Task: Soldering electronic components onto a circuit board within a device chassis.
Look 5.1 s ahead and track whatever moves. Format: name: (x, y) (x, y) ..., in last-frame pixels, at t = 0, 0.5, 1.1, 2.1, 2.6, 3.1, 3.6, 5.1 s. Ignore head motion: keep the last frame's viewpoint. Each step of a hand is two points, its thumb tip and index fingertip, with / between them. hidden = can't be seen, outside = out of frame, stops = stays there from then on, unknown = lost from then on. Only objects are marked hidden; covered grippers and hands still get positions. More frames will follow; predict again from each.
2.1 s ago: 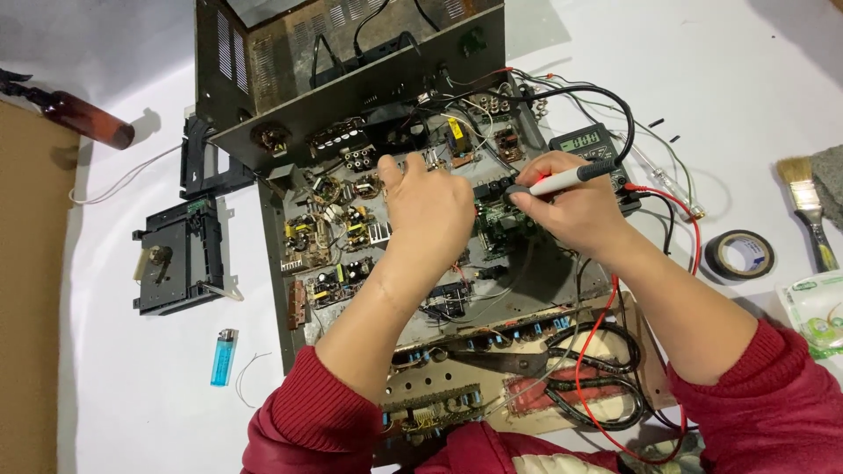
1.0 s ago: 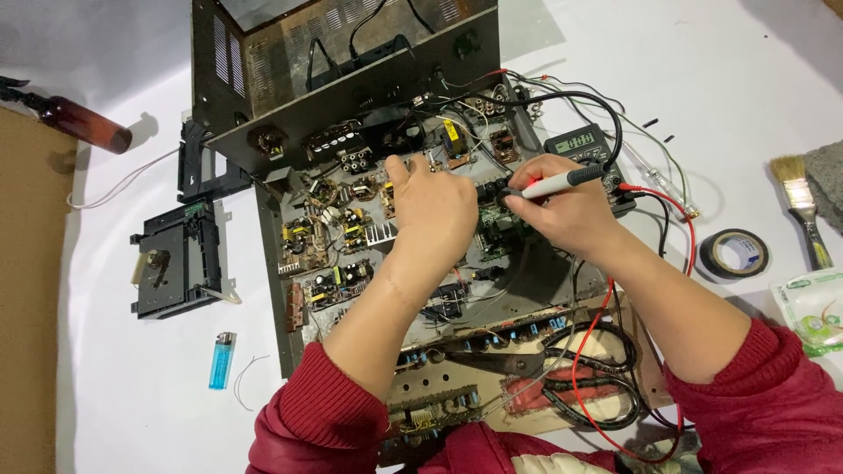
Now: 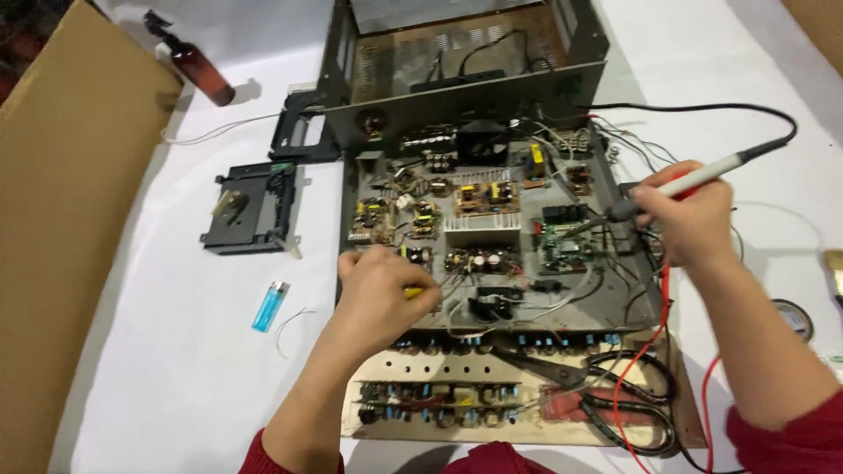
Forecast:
white and gray soldering iron: (672, 190) (677, 212) (702, 215) (665, 175) (645, 183) (642, 187) (635, 188) (641, 183)
solder wire on yellow holder: (414, 292) (343, 373) (319, 409) hidden hidden hidden hidden hidden
left hand: (432, 290)/(432, 310) (368, 370)/(371, 384) (351, 402)/(353, 409) (530, 205)/(523, 219) (533, 210)/(523, 219) (530, 214)/(524, 223) (530, 211)/(524, 221) (536, 205)/(531, 215)
right hand: (636, 191)/(651, 190) (656, 201)/(658, 215) (662, 246)/(671, 227) (630, 189)/(644, 180) (610, 198)/(621, 190) (611, 196)/(621, 191) (604, 201)/(612, 193) (609, 193)/(618, 187)

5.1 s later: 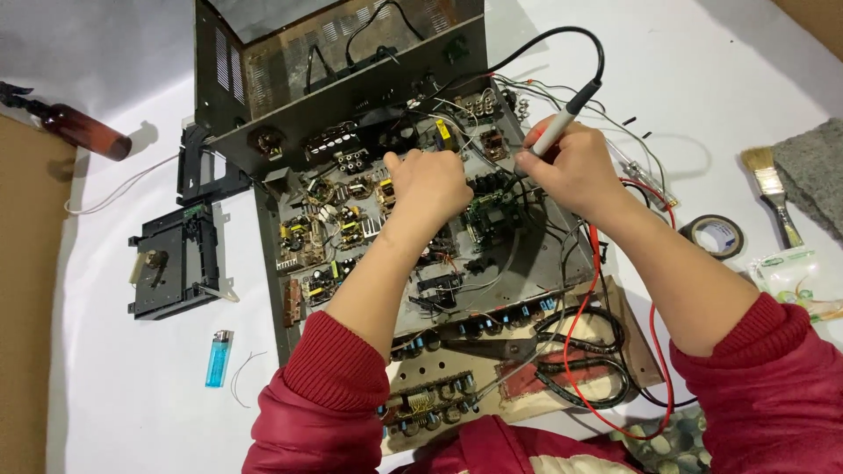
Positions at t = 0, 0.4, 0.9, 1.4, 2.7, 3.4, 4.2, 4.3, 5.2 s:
white and gray soldering iron: (548, 137) (547, 138) (562, 154) (560, 166) (551, 179) (578, 187) (556, 215) (556, 215) (563, 212)
left hand: (453, 187)/(450, 199) (454, 185)/(450, 198) (470, 213)/(459, 225) (457, 212)/(453, 224) (455, 213)/(453, 230) (455, 241)/(452, 254) stops
right hand: (520, 155)/(528, 146) (523, 156)/(528, 150) (531, 172)/(538, 165) (528, 182)/(537, 174) (523, 187)/(530, 181) (531, 198)/(545, 191) (513, 224)/(523, 216) stops

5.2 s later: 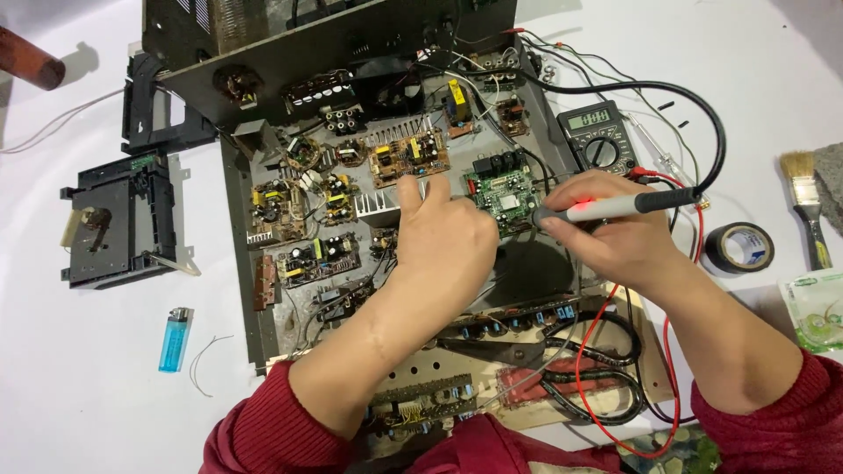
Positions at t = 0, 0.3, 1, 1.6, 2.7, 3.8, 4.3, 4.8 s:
white and gray soldering iron: (599, 209) (595, 209) (590, 204) (587, 109) (575, 128) (593, 90) (588, 93) (584, 97)
left hand: (468, 235)/(466, 244) (471, 237)/(468, 247) (459, 234)/(458, 251) (463, 142)/(457, 148) (407, 167)/(401, 179) (454, 135)/(453, 148) (454, 134)/(454, 149) (456, 146)/(457, 157)
right hand: (540, 219)/(553, 210) (538, 219)/(552, 212) (535, 217)/(549, 208) (553, 123)/(577, 130) (540, 153)/(554, 152) (551, 100)/(559, 88) (549, 102)/(556, 91) (546, 104)/(553, 93)

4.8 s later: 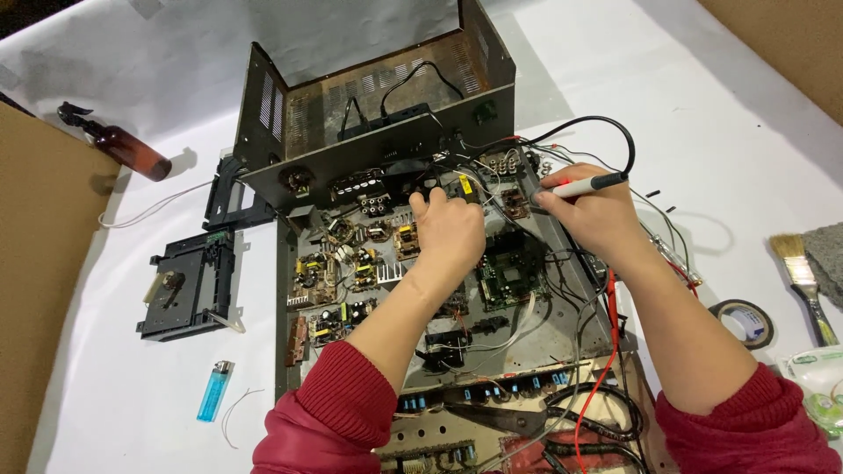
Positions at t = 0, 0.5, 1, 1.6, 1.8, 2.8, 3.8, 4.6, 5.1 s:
left hand: (465, 228)/(466, 237) (466, 229)/(467, 239) (469, 229)/(468, 240) (469, 227)/(467, 242) (471, 226)/(467, 240) (478, 229)/(477, 240) (481, 229)/(480, 238) (484, 231)/(482, 241) (484, 232)/(481, 246)

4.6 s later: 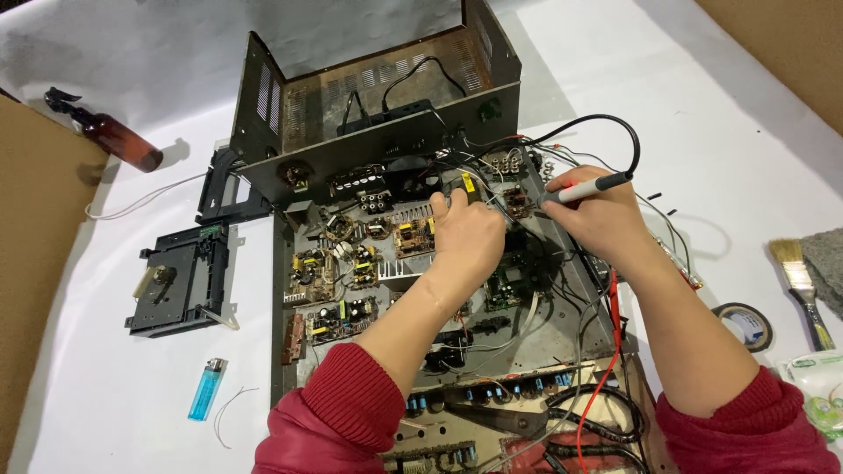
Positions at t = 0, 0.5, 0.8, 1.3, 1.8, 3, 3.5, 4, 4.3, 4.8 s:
white and gray soldering iron: (574, 192) (574, 193) (572, 193) (575, 190) (571, 193) (582, 184) (537, 219) stops
left hand: (485, 230)/(482, 241) (484, 232)/(481, 246) (487, 232)/(481, 245) (484, 229)/(480, 243) (482, 232)/(480, 249) (433, 223)/(428, 235) stops
right hand: (544, 201)/(550, 188) (543, 204)/(548, 190) (544, 204)/(546, 191) (545, 204)/(549, 191) (545, 204)/(547, 190) (539, 207)/(540, 188) (514, 224)/(506, 206) stops

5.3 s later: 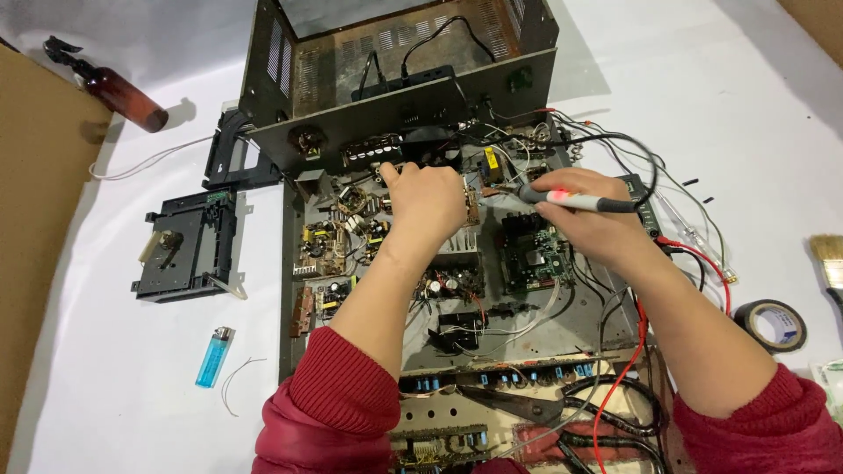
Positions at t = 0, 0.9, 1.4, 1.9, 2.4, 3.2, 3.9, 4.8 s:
white and gray soldering iron: (568, 199) (548, 210) (563, 201) (560, 204) (549, 213) (537, 220) (536, 218) (587, 181)
left hand: (444, 203)/(443, 218) (434, 205)/(438, 220) (423, 204)/(428, 218) (423, 197)/(428, 212) (418, 218)/(421, 223) (421, 223)/(420, 231) (419, 224)/(418, 229) (344, 228)/(352, 237)
right hand: (539, 205)/(532, 189) (520, 220)/(514, 202) (531, 211)/(525, 192) (532, 214)/(525, 196) (525, 222)/(519, 205) (512, 229)/(507, 213) (512, 227)/(506, 212) (552, 200)/(551, 184)

